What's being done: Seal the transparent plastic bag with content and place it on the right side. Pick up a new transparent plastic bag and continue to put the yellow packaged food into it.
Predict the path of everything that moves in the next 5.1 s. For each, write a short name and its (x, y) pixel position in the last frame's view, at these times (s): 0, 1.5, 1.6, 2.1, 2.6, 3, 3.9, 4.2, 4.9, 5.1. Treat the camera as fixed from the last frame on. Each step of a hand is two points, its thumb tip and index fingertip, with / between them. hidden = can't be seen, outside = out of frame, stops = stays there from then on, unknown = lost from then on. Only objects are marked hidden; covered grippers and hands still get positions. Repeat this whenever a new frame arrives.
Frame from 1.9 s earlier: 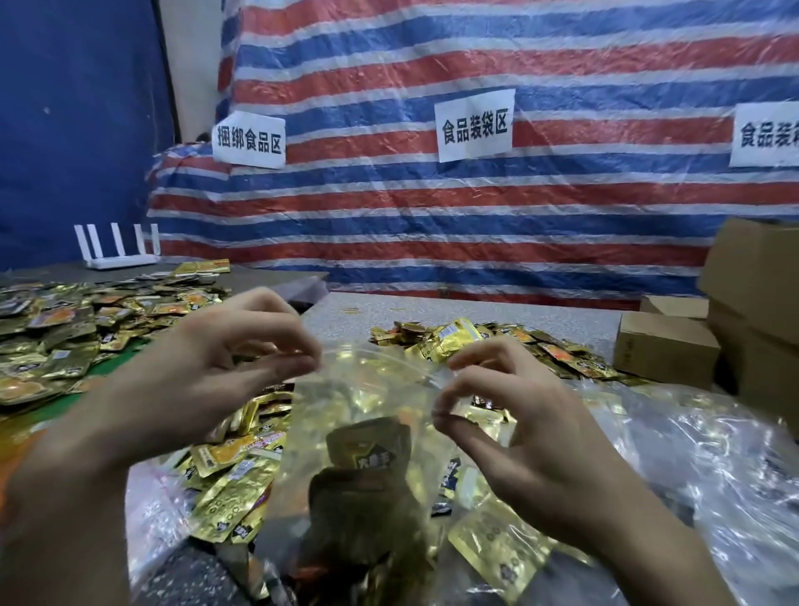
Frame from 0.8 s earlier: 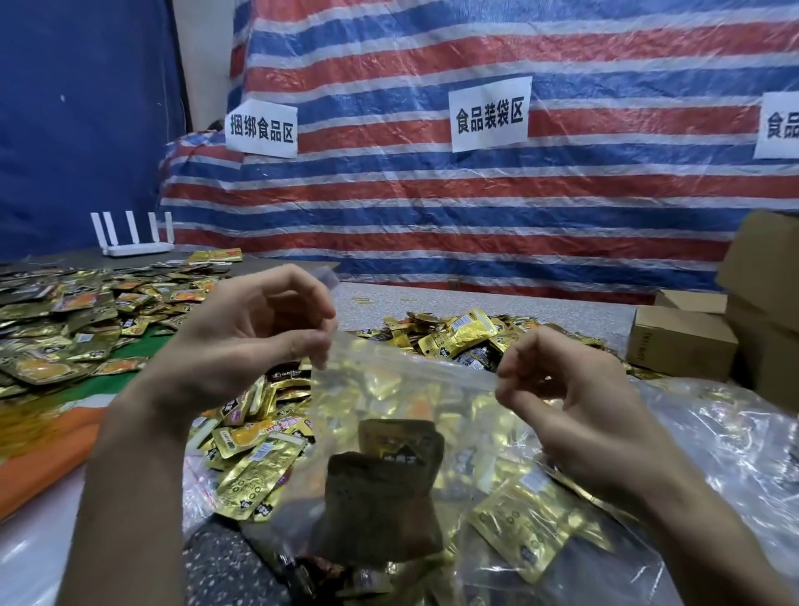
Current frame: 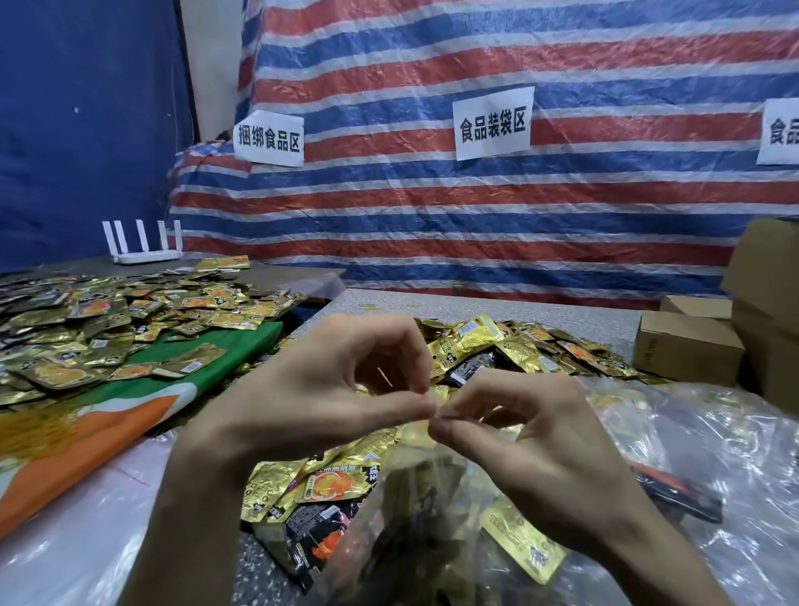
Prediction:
clear zip bag with snack packets: (412, 512) (398, 469) (396, 465) (389, 457) (441, 438) (651, 350) hidden hidden hidden hidden
clear zip bag with red seal line: hidden hidden hidden hidden hidden hidden hidden hidden (93, 566) (150, 507)
left hand: (438, 406)/(426, 393) (381, 346)/(374, 363) (375, 341)/(370, 359) (347, 331)/(346, 341) (435, 316)/(430, 332) (667, 241)/(650, 258) (374, 410)/(380, 409) (215, 515)/(175, 504) (162, 524)/(137, 537) (190, 438)/(199, 444)
right hand: (427, 427)/(435, 433) (465, 411)/(470, 427) (468, 415)/(470, 428) (481, 425)/(491, 442) (519, 464)/(574, 494) (720, 346)/(791, 336) (516, 422)/(525, 416) (469, 457)/(475, 450) (480, 465)/(485, 458) (476, 460)/(473, 440)

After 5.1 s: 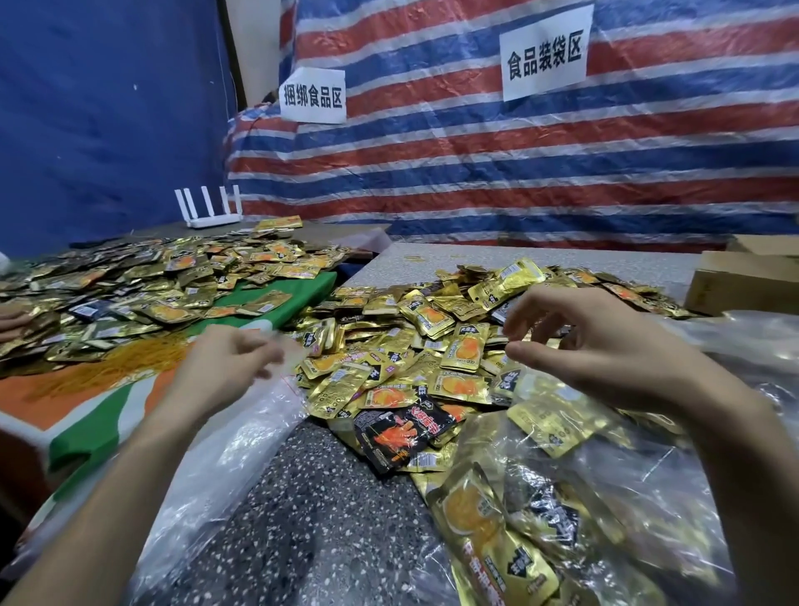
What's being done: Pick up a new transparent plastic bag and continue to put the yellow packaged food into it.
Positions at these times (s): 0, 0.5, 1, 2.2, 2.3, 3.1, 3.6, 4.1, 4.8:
clear zip bag with red seal line: (256, 394) (438, 376) (500, 338) (490, 332) (498, 341) (494, 361) (483, 393) (476, 397) (467, 395)
yellow snack packet: hidden hidden hidden hidden hidden (426, 291) (457, 275) (458, 281) (438, 284)
left hand: (279, 347)/(285, 353) (465, 321)/(479, 311) (527, 263)/(509, 298) (439, 259)/(450, 289) (445, 296)/(444, 319) (412, 263)/(409, 248) (456, 223)/(452, 199) (449, 232)/(438, 225) (414, 220)/(403, 222)
right hand: (503, 351)/(502, 338) (493, 360)/(496, 381) (537, 307)/(541, 327) (544, 314)/(530, 326) (543, 306)/(538, 320) (514, 344)/(511, 352) (490, 358)/(486, 364) (479, 363)/(473, 364) (469, 369)/(461, 365)

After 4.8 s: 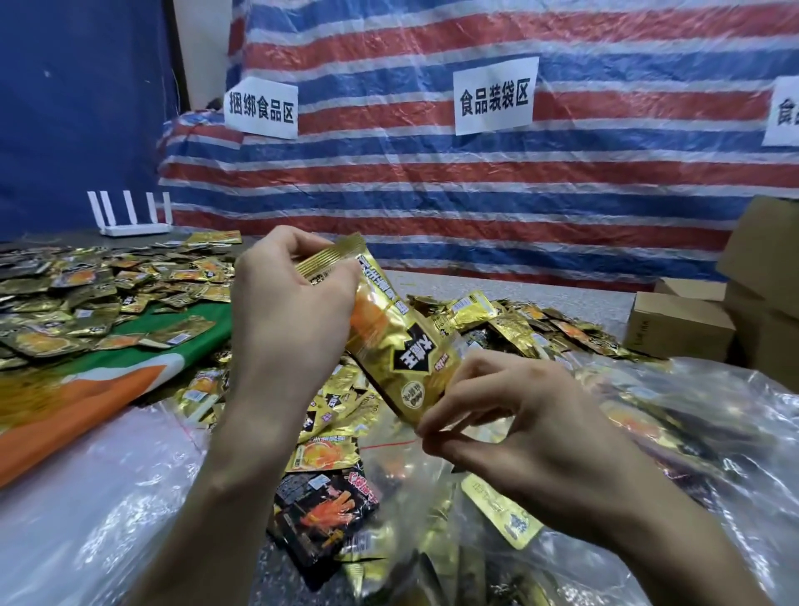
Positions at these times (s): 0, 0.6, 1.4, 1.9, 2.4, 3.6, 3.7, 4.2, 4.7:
clear zip bag with red seal line: (418, 487) (422, 461) (470, 393) (504, 376) (486, 393) (431, 436) (435, 439) (420, 445) (410, 439)
yellow snack packet: (385, 331) (421, 442) (455, 453) (482, 428) (467, 455) (424, 476) (423, 485) (391, 503) (385, 486)
yellow snack packet: hidden hidden hidden hidden (458, 278) (442, 383) (447, 404) (435, 463) (419, 475)
left hand: (358, 250)/(343, 252) (451, 357)/(425, 332) unknown
right hand: (422, 448)/(411, 445) (418, 404)/(416, 396) (520, 362)/(528, 371) (528, 352)/(531, 338) (508, 363)/(518, 366) (458, 375)/(455, 374) (465, 361)/(462, 365) (458, 409)/(480, 395) (483, 399)/(488, 391)

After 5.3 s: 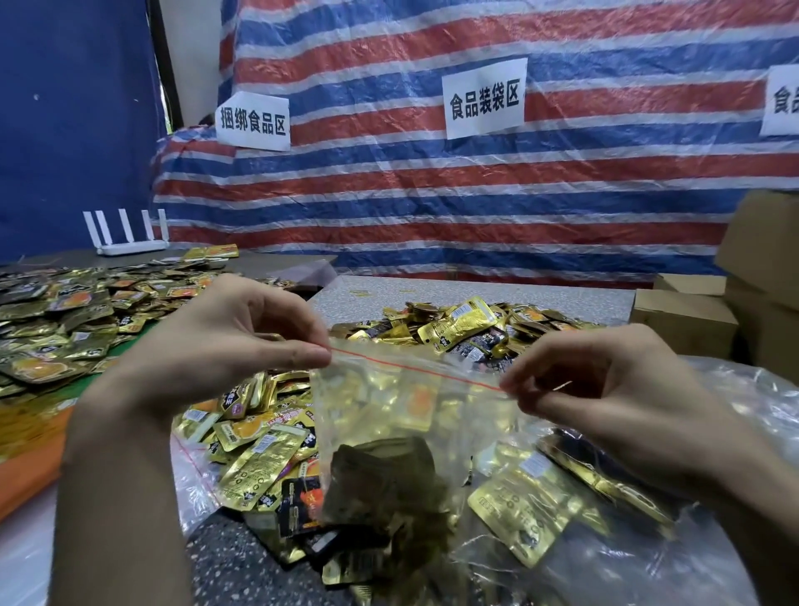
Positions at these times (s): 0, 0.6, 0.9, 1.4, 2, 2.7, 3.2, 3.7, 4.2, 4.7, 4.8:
clear zip bag with red seal line: (399, 444) (382, 451) (372, 450) (364, 456) (363, 475) (309, 493) (271, 550) (257, 594) outside (272, 570) (277, 554)
yellow snack packet: (372, 487) (349, 495) (346, 493) (340, 496) (340, 523) (277, 545) (229, 602) outside outside outside outside
yellow snack packet: (406, 477) (385, 477) (375, 480) (370, 480) (373, 506) (344, 564) outside hidden hidden hidden hidden
left hand: (331, 368)/(336, 351) (368, 361)/(363, 349) (345, 373)/(346, 351) (330, 377)/(330, 373) (361, 366)/(352, 382) (306, 374)/(296, 387) (226, 414)/(219, 435) (221, 453)/(221, 459) (246, 460)/(241, 481) (199, 439)/(202, 454) (196, 432)/(192, 447)
right hand: (516, 411)/(497, 398) (412, 377)/(411, 336) (363, 373)/(368, 345) (348, 382)/(360, 377) (352, 362)/(358, 369) (314, 379)/(323, 384) (239, 435)/(255, 422) (202, 478)/(235, 466) (242, 465)/(253, 458) (334, 458)/(345, 452) (365, 459)/(373, 454)

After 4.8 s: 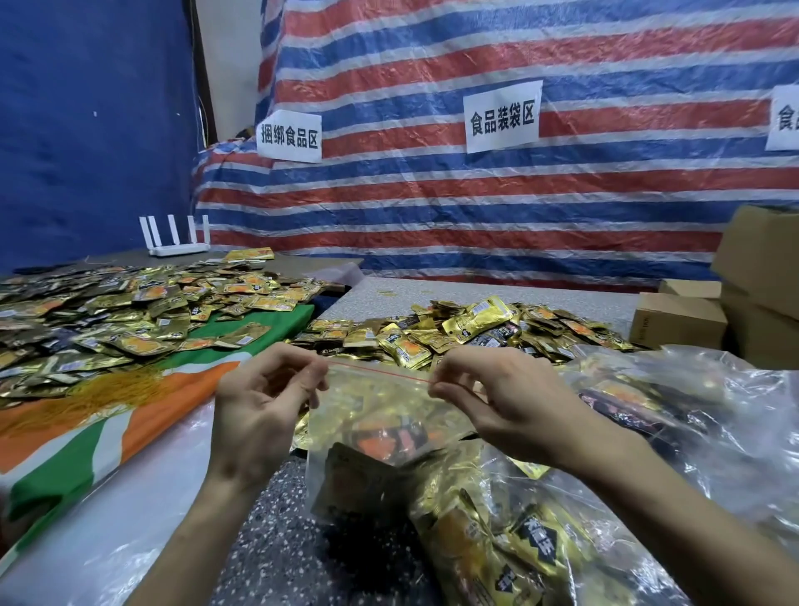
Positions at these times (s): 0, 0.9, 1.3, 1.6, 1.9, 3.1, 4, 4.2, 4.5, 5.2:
clear zip bag with red seal line: (377, 437) (335, 453) (392, 444) (399, 444) (400, 461) (363, 475) (382, 470) (408, 462) (445, 454) (603, 307)
yellow snack packet: (352, 481) (322, 493) (382, 505) (355, 491) (374, 486) (349, 502) (350, 505) (357, 506) (370, 501) (514, 345)
yellow snack packet: hidden hidden hidden (419, 506) (403, 516) (402, 528) (401, 530) (410, 529) (419, 529) (539, 336)
left hand: (326, 364)/(325, 371) (346, 363)/(346, 374) (378, 363)/(379, 367) (372, 336)/(376, 333) (372, 361)/(370, 361) (366, 363)/(358, 366) (349, 349)/(345, 358) (355, 343)/(350, 351) (364, 340)/(366, 346) (568, 207)/(560, 218)
right hand: (429, 385)/(432, 385) (414, 412)/(407, 354) (384, 372)/(375, 358) (380, 344)/(380, 339) (376, 363)/(378, 366) (365, 366)/(361, 368) (416, 379)/(415, 385) (450, 391)/(451, 401) (499, 407)/(499, 419) (603, 340)/(605, 357)

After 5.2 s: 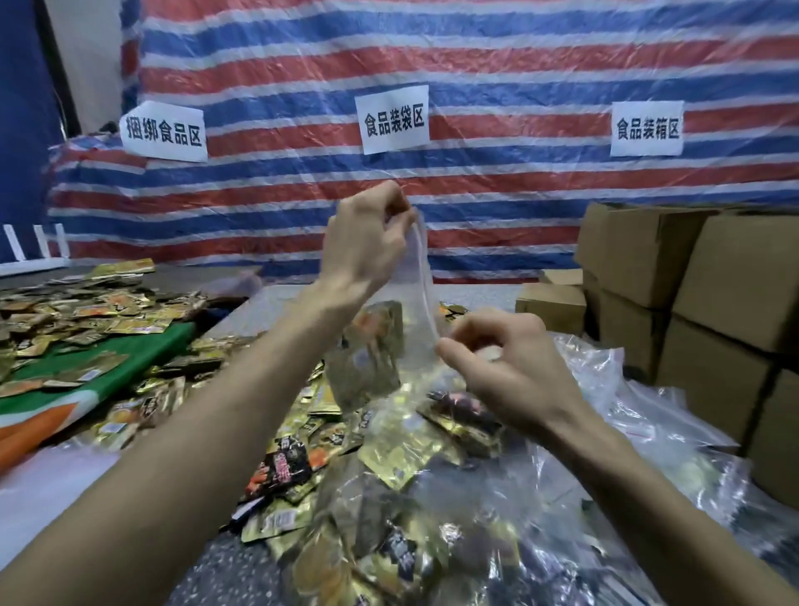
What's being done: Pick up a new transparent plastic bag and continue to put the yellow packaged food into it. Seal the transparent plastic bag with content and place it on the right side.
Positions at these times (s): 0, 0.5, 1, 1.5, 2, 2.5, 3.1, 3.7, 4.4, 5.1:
clear zip bag with red seal line: (387, 319) (540, 372) (482, 361) stops
clear zip bag with red seal line: hidden hidden hidden outside (41, 450) (258, 416) (308, 453) (259, 459) (301, 455) (317, 436)
left hand: (408, 209)/(403, 220) (512, 354)/(520, 347) (225, 453)/(229, 446) (69, 537)/(37, 570) outside/(25, 431) (223, 362)/(242, 359) (287, 403)/(281, 426) (187, 422)/(201, 453) (240, 378)/(266, 416) (336, 384)/(322, 398)
right hand: (437, 344)/(439, 361) (535, 399)/(541, 417) (317, 399)/(351, 433) (275, 438)/(304, 465) (259, 409)/(253, 403) (289, 397)/(295, 400) (292, 429)/(315, 439) (311, 417)/(342, 395) (340, 404)/(329, 418) (346, 418)/(340, 429)

